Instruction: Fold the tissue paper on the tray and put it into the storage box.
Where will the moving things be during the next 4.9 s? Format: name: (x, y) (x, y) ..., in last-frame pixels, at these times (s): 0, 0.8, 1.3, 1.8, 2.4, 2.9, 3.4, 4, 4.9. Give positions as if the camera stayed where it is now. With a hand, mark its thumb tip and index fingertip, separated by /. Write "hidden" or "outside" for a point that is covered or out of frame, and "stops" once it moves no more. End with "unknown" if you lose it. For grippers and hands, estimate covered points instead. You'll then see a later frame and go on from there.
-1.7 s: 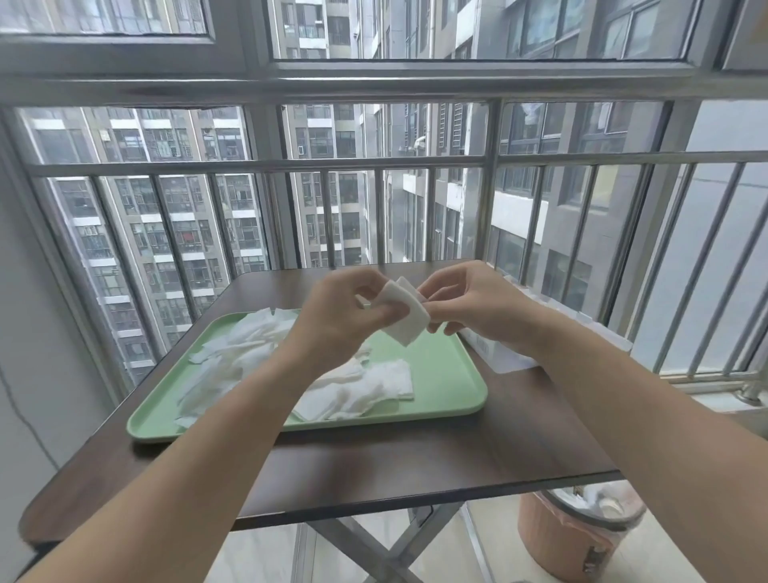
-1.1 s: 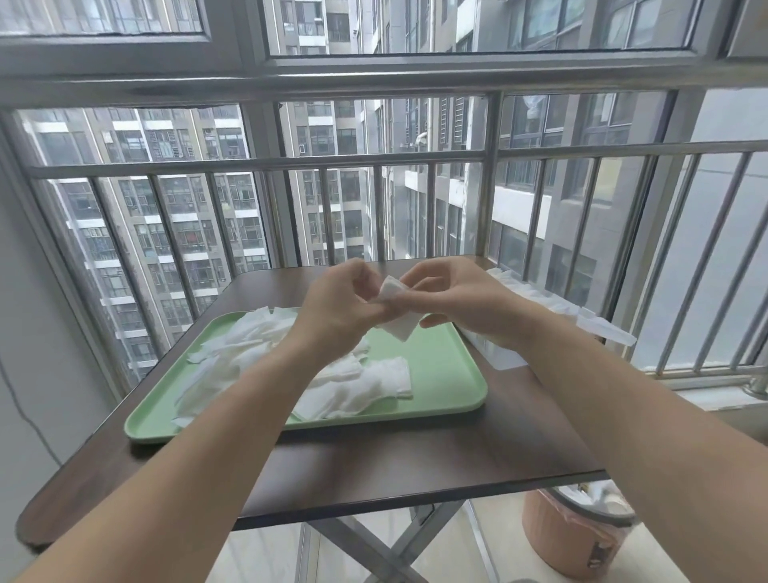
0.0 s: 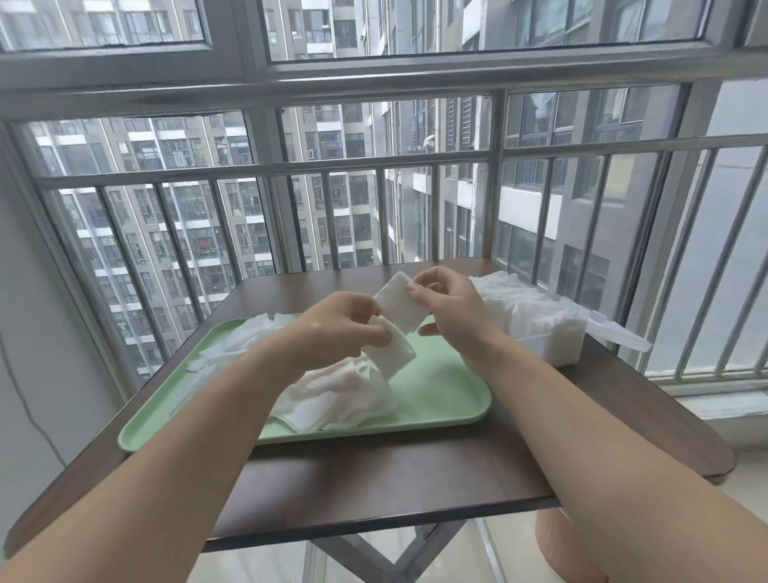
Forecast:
white folded tissue stack: (401, 303) (393, 311) (410, 301) (501, 273) (495, 303) (480, 308) (473, 304) hidden hidden
left hand: (389, 340)/(390, 334) (400, 299)/(378, 290) (404, 297)/(400, 285) (479, 300)/(464, 289) (499, 319)/(473, 303) (501, 320)/(473, 302) (505, 306)/(469, 297) (338, 310)/(335, 309) (344, 373)/(343, 377)
right hand: (409, 281)/(412, 289) (389, 287)/(397, 298) (411, 307)/(418, 280) (510, 268)/(502, 261) (503, 299)/(491, 290) (490, 318)/(474, 307) (484, 312)/(482, 309) (359, 380)/(360, 368) (383, 316)/(385, 319)

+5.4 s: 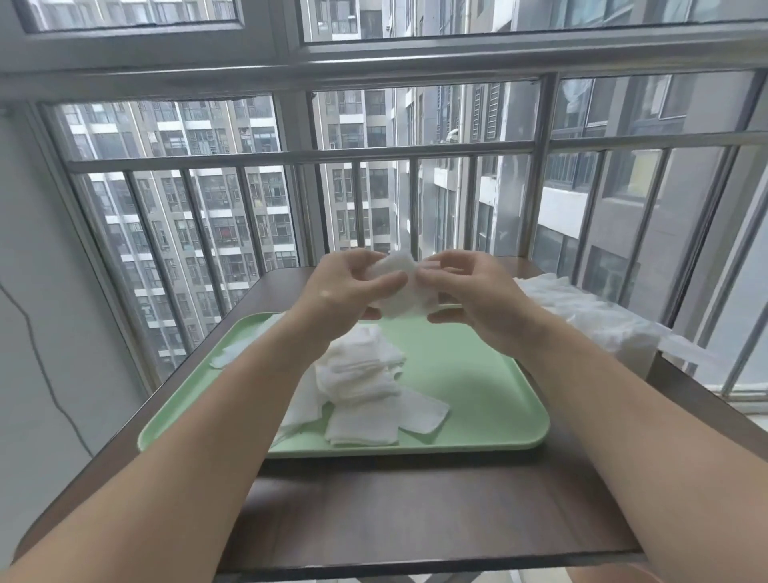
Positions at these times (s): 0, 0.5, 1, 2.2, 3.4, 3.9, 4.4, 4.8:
white folded tissue stack: (402, 286) (375, 292) (412, 298) (356, 288) (390, 289) (371, 285) (361, 283) (369, 288)
white square tissue: (421, 411) (421, 411) (421, 411) (421, 411) (421, 411) (421, 411) (426, 385) (404, 295)
left hand: (407, 276)/(397, 269) (382, 280)/(373, 273) (385, 280)/(407, 281) (340, 266)/(340, 257) (374, 283)/(387, 272) (367, 281)/(369, 271) (356, 277)/(359, 269) (377, 284)/(367, 274)
right hand: (416, 274)/(417, 274) (436, 262)/(434, 261) (411, 282)/(423, 285) (372, 385)/(367, 378) (389, 300)/(417, 300) (388, 345)/(420, 342) (421, 387)/(433, 375) (406, 302)/(428, 290)

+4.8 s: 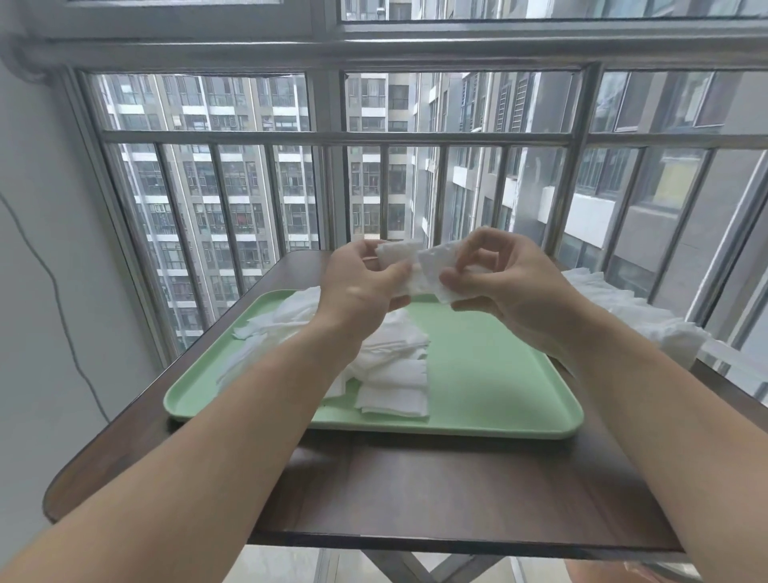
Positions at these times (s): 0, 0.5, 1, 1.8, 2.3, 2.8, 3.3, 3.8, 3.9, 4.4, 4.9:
white folded tissue stack: (400, 267) (429, 278) (413, 261) (360, 303) (392, 317) (387, 305) (363, 300) (372, 303) (378, 306) (406, 331) (435, 325)
white square tissue: (392, 398) (392, 398) (392, 398) (392, 398) (392, 398) (392, 398) (394, 403) (414, 351) (418, 338) (404, 338) hidden
left hand: (408, 263)/(399, 253) (415, 271)/(437, 271) (401, 258)/(410, 248) (342, 302)/(355, 292) (387, 315)/(399, 307) (382, 290)/(393, 294) (353, 297)/(358, 290) (372, 298)/(367, 290) (379, 302)/(373, 292) (397, 304)/(406, 305) (433, 334)/(424, 295)
right hand: (441, 280)/(464, 270) (437, 282)/(431, 272) (427, 288)/(465, 294) (416, 348)/(410, 348) (408, 304)/(394, 288) (386, 286)/(420, 282) (381, 395)/(408, 388) (423, 352)/(420, 316) (424, 338)/(415, 290) (406, 338)/(407, 271) (419, 326)/(440, 315)

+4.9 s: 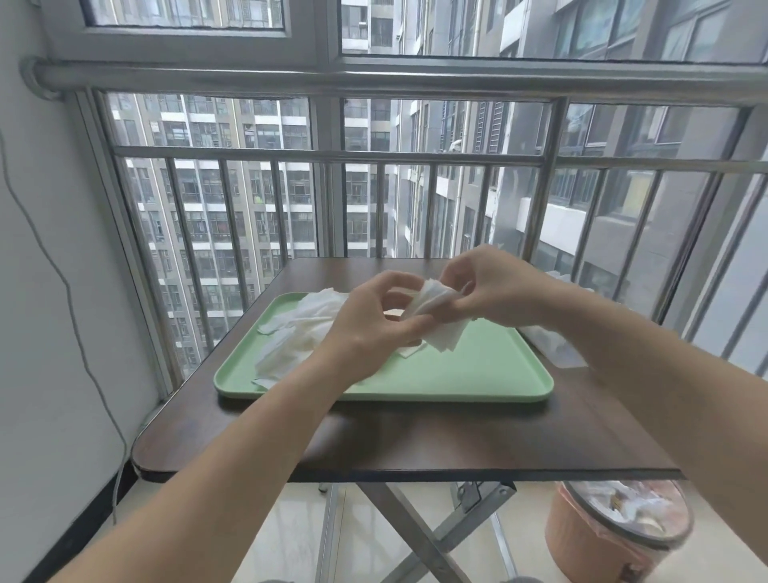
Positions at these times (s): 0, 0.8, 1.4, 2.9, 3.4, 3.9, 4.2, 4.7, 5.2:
white folded tissue stack: (437, 315) (564, 278) (553, 293) (548, 304) (542, 302) hidden hidden hidden hidden
left hand: (436, 322)/(428, 291) (566, 301)/(545, 301) (561, 309)/(543, 290) (554, 306)/(534, 309) (562, 310)/(538, 295) (509, 288)/(509, 303) (394, 289)/(394, 301) (326, 292)/(340, 292) (410, 338)/(399, 311)
right hand: (425, 316)/(440, 307) (572, 277)/(567, 268) (569, 299)/(551, 285) (557, 316)/(546, 299) (559, 306)/(543, 294) (522, 258)/(505, 257) (399, 276)/(393, 270) (350, 334)/(349, 327) (433, 274)/(437, 276)

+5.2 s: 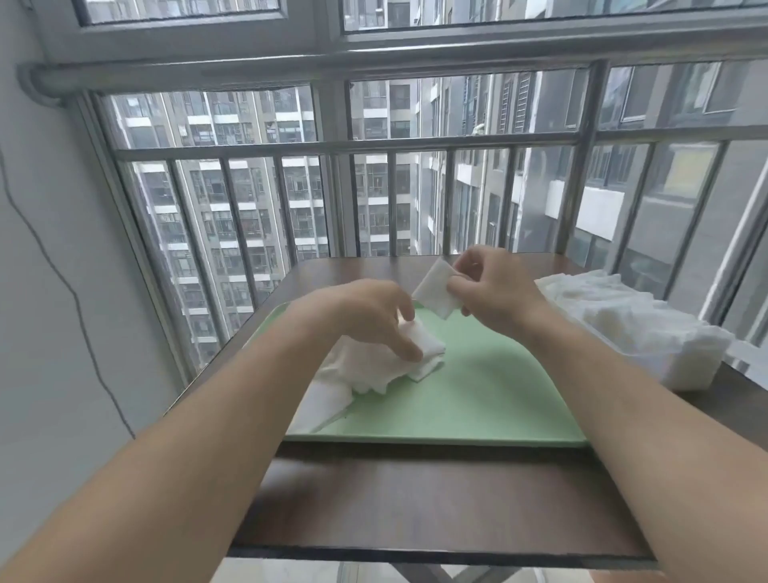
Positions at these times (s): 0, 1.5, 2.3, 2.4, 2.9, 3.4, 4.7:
white folded tissue stack: (438, 290) (417, 297) (422, 302) (420, 298) (387, 278) (377, 274) (398, 284)
left hand: (423, 357)/(410, 322) (435, 293)/(420, 284) (436, 289)/(421, 278) (433, 288)/(418, 260) (396, 260)/(387, 253) (383, 256)/(374, 251) (397, 293)/(391, 264)
right hand: (449, 280)/(453, 282) (434, 280)/(434, 275) (436, 282)/(421, 285) (435, 273)/(421, 282) (404, 342)/(404, 326) (415, 315)/(407, 322) (423, 279)/(411, 282)

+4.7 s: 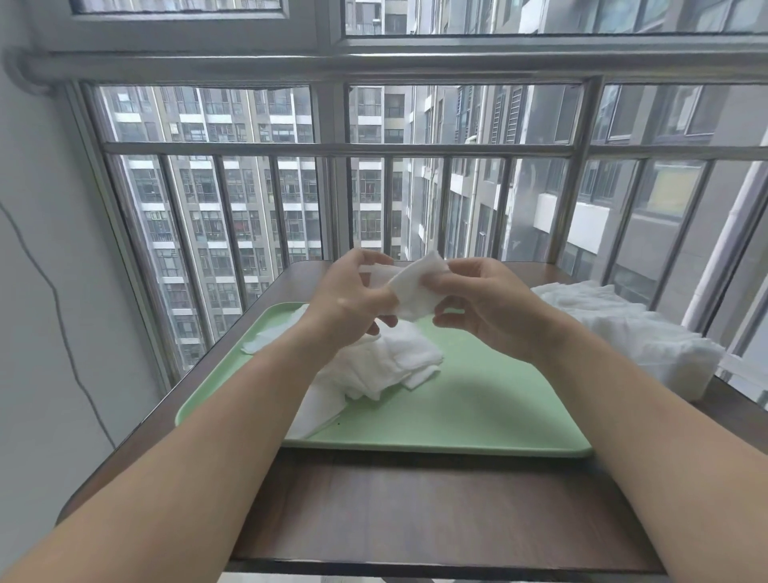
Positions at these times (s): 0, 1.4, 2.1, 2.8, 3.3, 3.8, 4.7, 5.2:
white folded tissue stack: (396, 287) (386, 271) (376, 270) (379, 281) (421, 291) (422, 293) (616, 291) (604, 313)
left hand: (394, 297)/(389, 267) (384, 277)/(393, 260) (369, 272)/(382, 260) (375, 290)/(384, 276) (416, 284)/(436, 283) (422, 303)/(432, 279) (525, 304)/(518, 295) (604, 337)/(579, 312)
right hand: (422, 283)/(409, 285) (434, 287)/(442, 290) (405, 349)/(429, 341) (431, 303)/(425, 292) (429, 291)/(430, 283) (428, 288)/(425, 261) (621, 291)/(611, 274) (627, 326)/(614, 311)

